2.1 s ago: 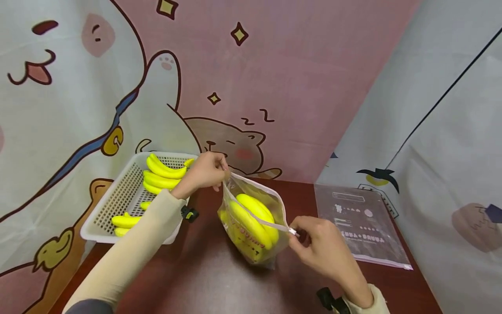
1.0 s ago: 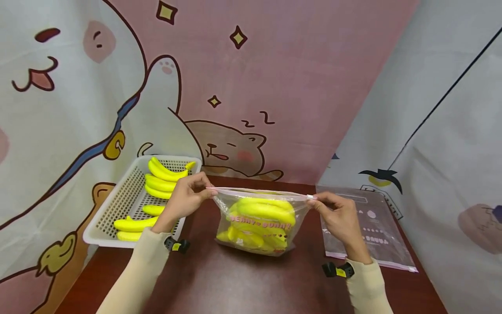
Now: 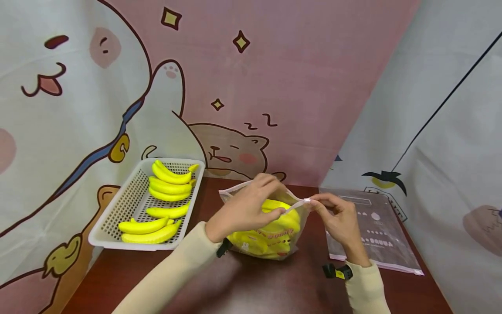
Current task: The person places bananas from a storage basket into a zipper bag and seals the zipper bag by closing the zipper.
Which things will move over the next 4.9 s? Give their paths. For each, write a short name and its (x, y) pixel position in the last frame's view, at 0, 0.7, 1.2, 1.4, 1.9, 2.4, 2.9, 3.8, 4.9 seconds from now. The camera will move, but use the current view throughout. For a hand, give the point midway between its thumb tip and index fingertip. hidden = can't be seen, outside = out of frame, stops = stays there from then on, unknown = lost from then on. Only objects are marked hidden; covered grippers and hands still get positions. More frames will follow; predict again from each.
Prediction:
left hand: (289, 202) (317, 205) (311, 203) (304, 202) (297, 202) (301, 204) (301, 204) (294, 206) (291, 207)
right hand: (316, 202) (320, 203) (319, 204) (321, 204) (324, 203) (311, 207) stops

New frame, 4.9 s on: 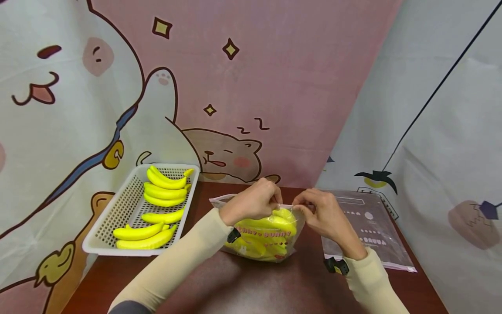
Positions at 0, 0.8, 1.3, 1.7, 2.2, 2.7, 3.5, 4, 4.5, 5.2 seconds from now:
left hand: (283, 207) (280, 210) (279, 211) (280, 209) (280, 209) (272, 206) (259, 205) (247, 203) (233, 201) (227, 198)
right hand: (301, 208) (298, 210) (297, 211) (297, 210) (287, 211) (294, 208) (297, 210) stops

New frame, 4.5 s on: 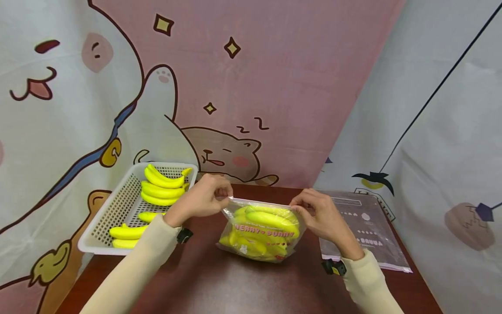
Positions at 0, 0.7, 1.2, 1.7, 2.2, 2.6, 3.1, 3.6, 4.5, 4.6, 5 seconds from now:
clear zipper bag filled with bananas: (260, 229) (259, 228) (261, 225) (260, 224) (260, 217) (252, 211) (246, 211) (243, 207) (245, 206) (241, 206) (241, 206)
left hand: (233, 200) (227, 197) (229, 190) (230, 193) (241, 217) (236, 212) (229, 206) (226, 201) (231, 198) (238, 199) (282, 219)
right hand: (297, 209) (299, 209) (302, 207) (286, 225) (286, 213) (280, 204) (270, 214) (263, 212) (285, 208) (291, 207) (313, 208)

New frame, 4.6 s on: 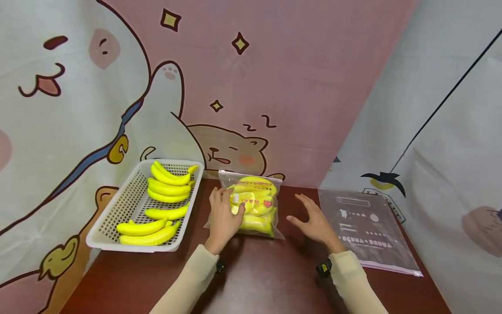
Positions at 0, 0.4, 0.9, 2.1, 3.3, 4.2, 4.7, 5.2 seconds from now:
empty clear zipper bag: (366, 230) (366, 230) (366, 231) (364, 232) (349, 245) (347, 250) (347, 255) (347, 256)
left hand: (244, 198) (289, 219) (328, 246) (336, 262) (317, 252) (330, 261) (321, 252) (315, 250)
right hand: (298, 207) (321, 209) (338, 216) (346, 225) (340, 231) (342, 233) (345, 239) (346, 240)

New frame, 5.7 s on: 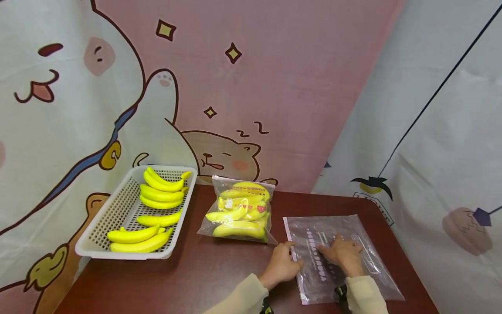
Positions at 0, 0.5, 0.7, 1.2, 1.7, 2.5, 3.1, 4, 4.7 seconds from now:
empty clear zipper bag: (337, 258) (337, 258) (337, 258) (336, 256) (338, 257) (316, 244) (297, 212) (291, 218) (290, 224)
left hand: (304, 253) (298, 250) (298, 251) (298, 253) (299, 253) (294, 242) (261, 216) (258, 213) (267, 207)
right hand: (335, 243) (305, 254) (305, 258) (312, 255) (322, 248) (334, 245) (350, 235) (349, 221) (321, 217)

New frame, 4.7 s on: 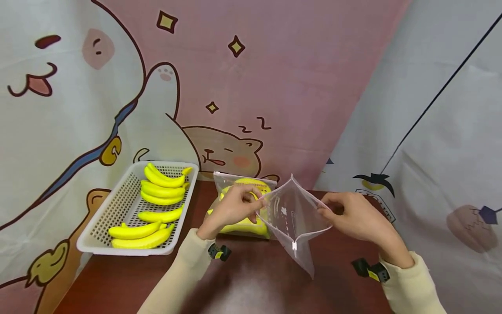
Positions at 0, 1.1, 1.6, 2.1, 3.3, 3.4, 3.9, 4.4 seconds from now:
left hand: (270, 204) (267, 199) (244, 194) (207, 188) (170, 196) stops
right hand: (325, 215) (314, 208) (318, 208) (320, 207) (324, 209) stops

